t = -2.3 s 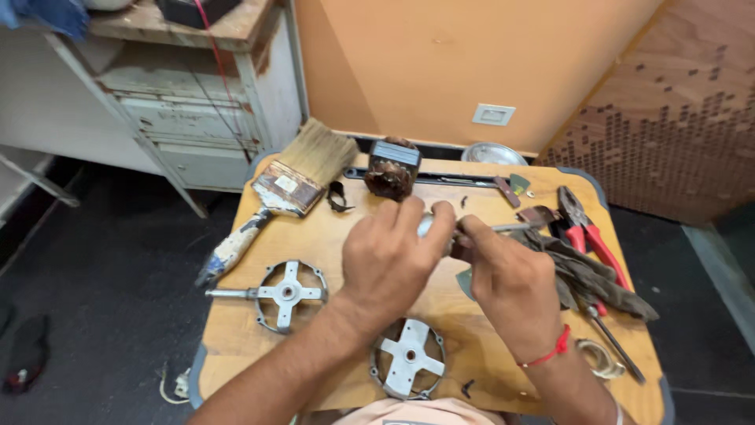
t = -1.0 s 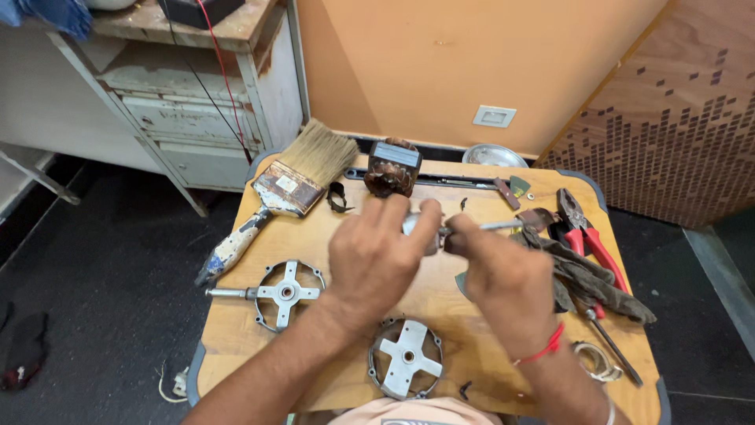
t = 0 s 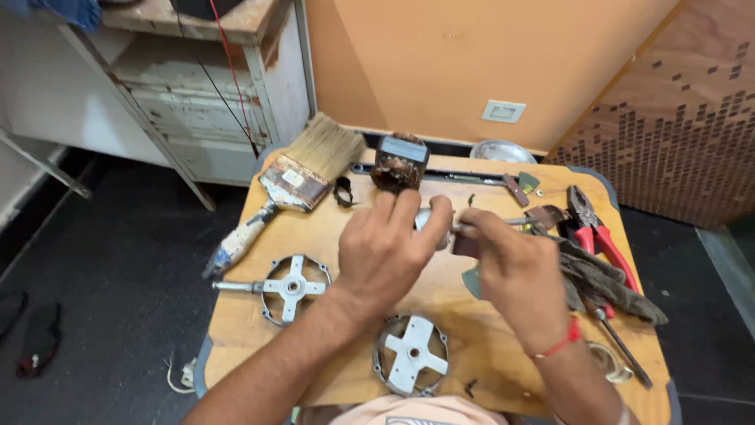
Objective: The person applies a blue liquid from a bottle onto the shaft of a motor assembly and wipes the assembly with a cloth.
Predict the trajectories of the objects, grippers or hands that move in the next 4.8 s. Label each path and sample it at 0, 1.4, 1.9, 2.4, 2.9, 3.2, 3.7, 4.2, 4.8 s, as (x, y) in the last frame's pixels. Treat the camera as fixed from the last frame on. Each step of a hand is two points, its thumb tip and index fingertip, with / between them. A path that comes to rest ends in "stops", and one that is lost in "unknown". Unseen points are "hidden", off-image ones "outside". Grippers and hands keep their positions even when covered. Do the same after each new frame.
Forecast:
folded maroon sandpaper piece: (466, 242) (508, 232) (513, 228) (474, 232) (521, 226) (484, 244) (501, 245) (508, 236) (469, 247)
left hand: (431, 223)/(435, 203) (447, 243)/(439, 212) (453, 247)/(445, 213) (460, 236)/(458, 207) (439, 233)/(436, 199) (445, 233)/(453, 208) (436, 238)/(440, 211) (435, 233)/(435, 208) (447, 231)/(455, 210)
right hand: (484, 236)/(469, 217) (524, 227)/(513, 205) (521, 233)/(519, 206) (488, 239)/(479, 214) (534, 224)/(522, 201) (497, 234)/(485, 224) (518, 238)/(503, 218) (524, 236)/(512, 202) (488, 247)/(474, 225)

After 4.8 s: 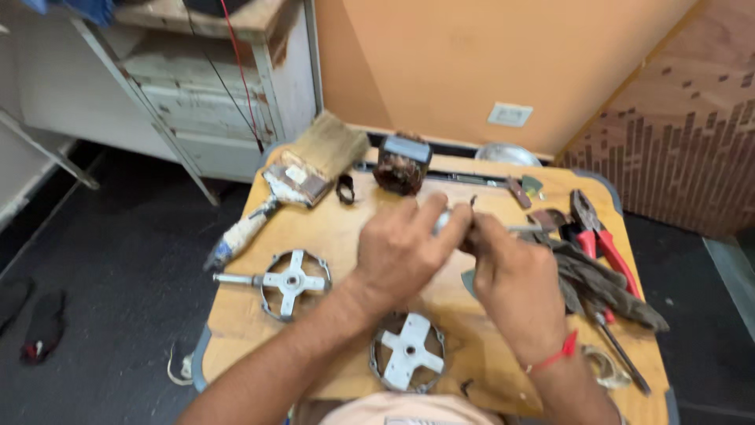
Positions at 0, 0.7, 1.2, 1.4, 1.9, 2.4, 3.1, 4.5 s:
metal motor rotor with shaft: (446, 224) (454, 233) (455, 228) (458, 228) (448, 227) (446, 223) (444, 246) (428, 227)
folded maroon sandpaper piece: (468, 242) (483, 255) (493, 264) (483, 232) (495, 259) (482, 257) (508, 293) (488, 236)
left hand: (447, 226)/(455, 204) (451, 245)/(462, 206) (467, 227)/(480, 209) (471, 241)/(477, 197) (450, 222)/(466, 208) (456, 230)/(464, 199) (437, 240)/(458, 229) (422, 241)/(430, 206)
right hand: (488, 243)/(475, 220) (493, 237)/(479, 214) (483, 239)/(505, 269) (498, 236)/(508, 232) (504, 269)/(504, 274) (506, 249)/(509, 246) (495, 270)/(506, 277) (502, 242)/(518, 233)

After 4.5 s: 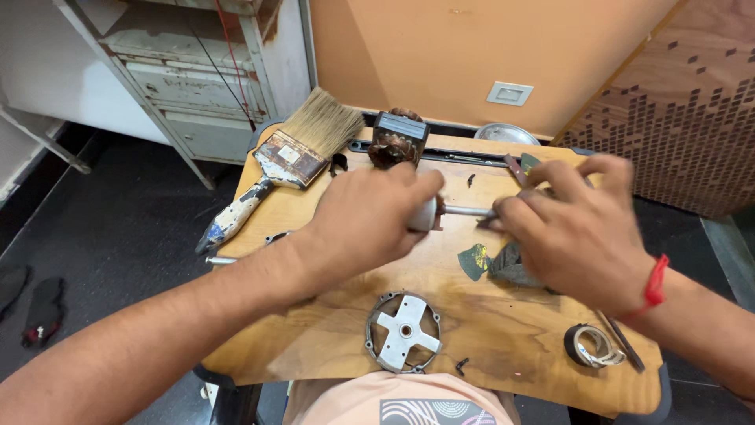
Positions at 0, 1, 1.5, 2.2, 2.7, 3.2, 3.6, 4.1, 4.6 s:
metal motor rotor with shaft: (426, 213) (441, 218) (427, 223) (422, 230) (424, 231) (445, 232) (435, 235) (444, 211) (453, 205)
folded maroon sandpaper piece: (487, 221) (497, 270) (484, 244) (508, 222) (494, 233) (507, 274) (499, 256) (488, 233) (509, 253)
left hand: (420, 227)/(428, 190) (434, 211)/(448, 199) (429, 240)/(425, 208) (420, 247)/(418, 217) (424, 251)/(422, 221) (438, 231)/(449, 213) (444, 248)/(442, 225) (440, 210)/(444, 193) (449, 195)/(461, 182)
right hand: (502, 227)/(518, 218) (490, 268)/(491, 267) (496, 241)/(509, 239) (510, 239)/(507, 199) (487, 248)/(493, 222) (508, 275)/(495, 274) (513, 218)/(507, 203) (498, 235)/(495, 234) (511, 265)/(510, 264)

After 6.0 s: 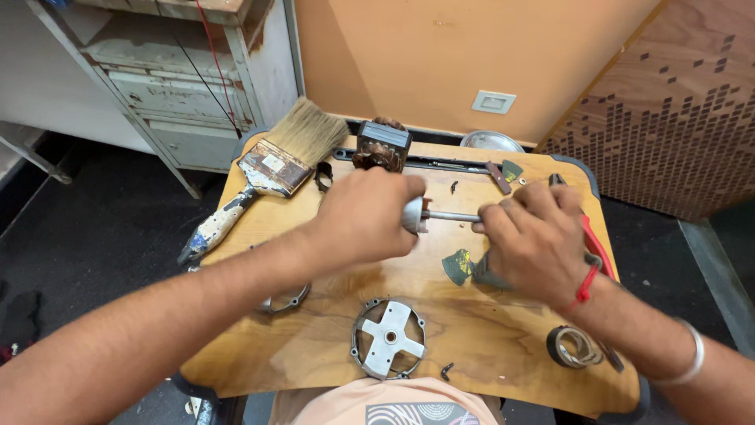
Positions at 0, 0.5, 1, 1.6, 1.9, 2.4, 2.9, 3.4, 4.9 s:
metal motor rotor with shaft: (415, 215) (428, 214) (437, 203) (449, 221) (456, 214) (435, 221) (400, 204) (364, 218) (385, 186)
folded maroon sandpaper piece: hidden hidden hidden hidden (487, 247) (479, 254) (504, 253) (452, 225) (452, 225)
dirty grey cloth: (495, 272) (495, 272) (495, 272) (495, 272) (495, 272) (495, 272) (495, 272) (515, 260) (576, 185)
left hand: (406, 232)/(413, 205) (420, 224)/(426, 196) (442, 215)/(429, 187) (454, 260)/(448, 239) (450, 210)/(466, 190) (437, 219)/(441, 202) (396, 195)/(407, 176) (386, 242)/(365, 216) (399, 199)/(385, 177)
right hand: (482, 222)/(493, 223) (485, 237)/(495, 238) (481, 215)/(496, 217) (476, 215)/(487, 216) (472, 232)/(495, 261) (479, 253)/(488, 259) (503, 249)/(510, 260) (496, 239)/(503, 187) (601, 174)/(577, 151)

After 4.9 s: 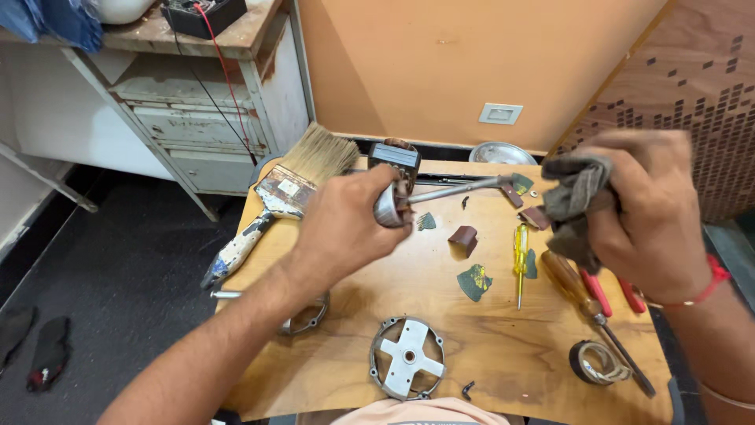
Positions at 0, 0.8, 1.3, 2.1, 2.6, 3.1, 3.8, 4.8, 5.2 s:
metal motor rotor with shaft: (394, 204) (401, 193) (440, 178) (438, 180) (464, 194) (440, 219) (463, 239) (425, 220) (436, 208)
dirty grey cloth: (576, 203) (444, 192) (429, 144) (452, 210) (466, 252) (610, 232) (521, 204) (586, 230) (460, 238)
left hand: (408, 216)/(394, 196) (439, 196)/(434, 181) (468, 182)/(444, 161) (467, 188)/(437, 174) (502, 214)/(495, 185) (469, 239)/(450, 223) (486, 275)/(476, 269) (460, 210)/(460, 211) (451, 189)/(462, 187)
right hand: (609, 184)/(582, 163) (472, 246)/(467, 233) (444, 271)/(452, 266) (436, 275)/(447, 269) (506, 194)/(488, 161) (686, 176)/(627, 196) (557, 139)/(548, 180) (644, 237)/(633, 205) (448, 240)/(439, 219)

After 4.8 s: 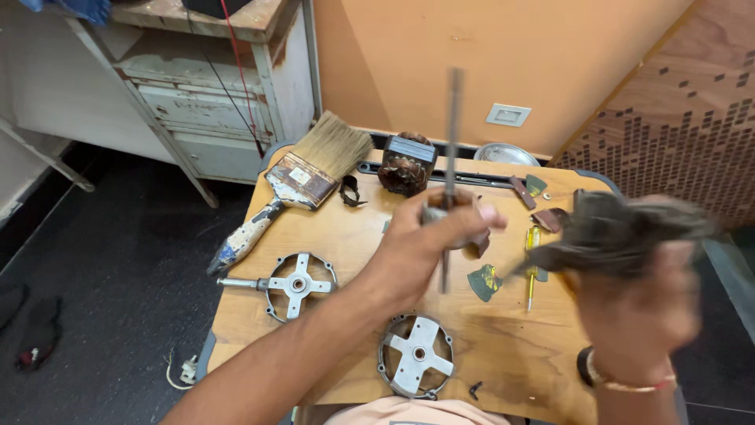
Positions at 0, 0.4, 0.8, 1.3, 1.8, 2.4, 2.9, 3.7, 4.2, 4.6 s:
metal motor rotor with shaft: (446, 217) (455, 206) (471, 216) (453, 210) (483, 267) (462, 249) (414, 242) (451, 223) (435, 244) (420, 244)
dirty grey cloth: (616, 236) (488, 237) (516, 237) (471, 245) (516, 361) (534, 268) (608, 246) (631, 282) stops
left hand: (485, 209)/(482, 210) (477, 187)/(484, 185) (343, 125)/(396, 129) (365, 116)/(395, 155) (405, 112)/(412, 167) (375, 99)/(385, 151) (321, 118)/(332, 163) (376, 162)/(342, 124) (452, 273)/(453, 219) (429, 269)/(424, 227)
right hand: (670, 245)/(658, 213) (465, 239)/(456, 216) (482, 241)/(497, 232) (480, 239)/(483, 192) (472, 246)/(453, 298) (521, 257)/(512, 247) (600, 251)/(633, 229) (495, 262)/(483, 257) (504, 252)/(499, 239) (486, 256)/(497, 220)

